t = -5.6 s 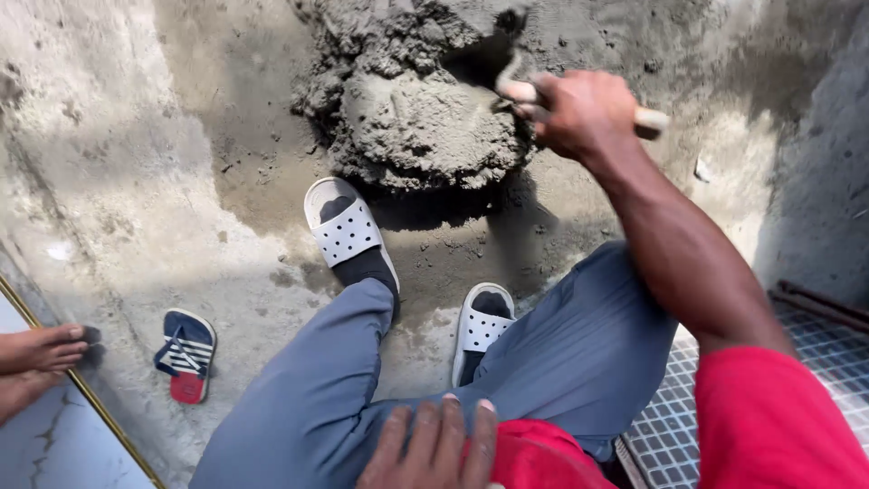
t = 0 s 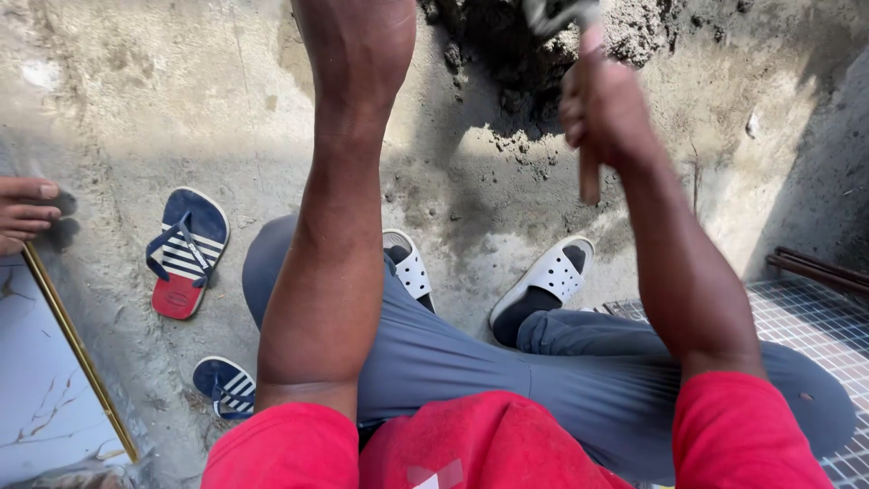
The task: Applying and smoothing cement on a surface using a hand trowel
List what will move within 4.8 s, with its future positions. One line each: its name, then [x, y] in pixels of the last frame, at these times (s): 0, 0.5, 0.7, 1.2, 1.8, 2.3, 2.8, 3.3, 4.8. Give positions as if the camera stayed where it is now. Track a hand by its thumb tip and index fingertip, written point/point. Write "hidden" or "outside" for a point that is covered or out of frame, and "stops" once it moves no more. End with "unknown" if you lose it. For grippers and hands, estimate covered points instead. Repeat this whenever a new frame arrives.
wooden-handled trowel: [587, 48] [483, 48] [568, 30] [566, 49] outside outside [720, 53] [656, 140] [539, 151]
right hand: [581, 54]/[563, 98] [476, 56]/[493, 93] [579, 3]/[551, 55] [569, 50]/[533, 75] outside outside/[710, 1] [687, 3]/[683, 42] [660, 175]/[684, 177] [563, 160]/[559, 165]

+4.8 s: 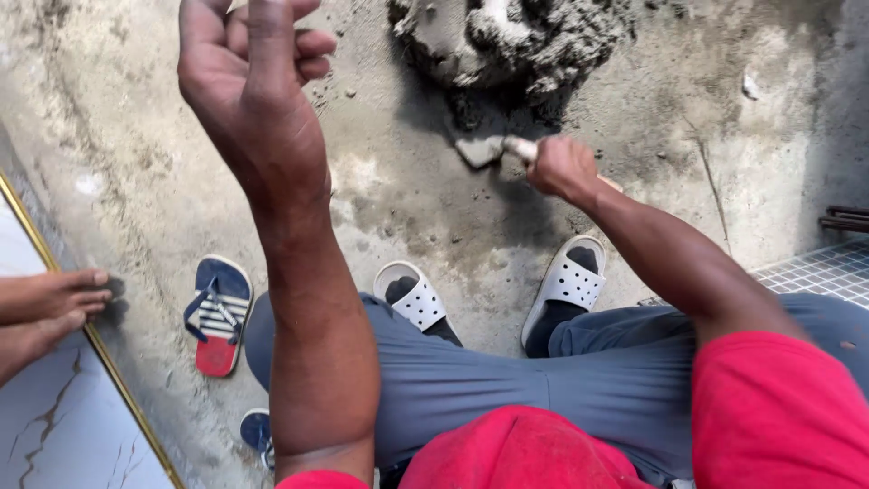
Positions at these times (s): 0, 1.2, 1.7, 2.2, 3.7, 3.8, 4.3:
wooden-handled trowel: [523, 151] [675, 89] [618, 114] [634, 59] [625, 24] [630, 7] [685, 72]
left hand: outside outside [329, 174]/[270, 123] [532, 230]/[518, 166] [490, 315]/[457, 245] [497, 309]/[459, 240] [493, 321]/[452, 253]
right hand: [548, 154]/[546, 159] [687, 88]/[710, 95] [641, 117]/[651, 135] [618, 49]/[591, 52] [647, 44]/[644, 30] [643, 25]/[644, 20] [688, 75]/[682, 84]

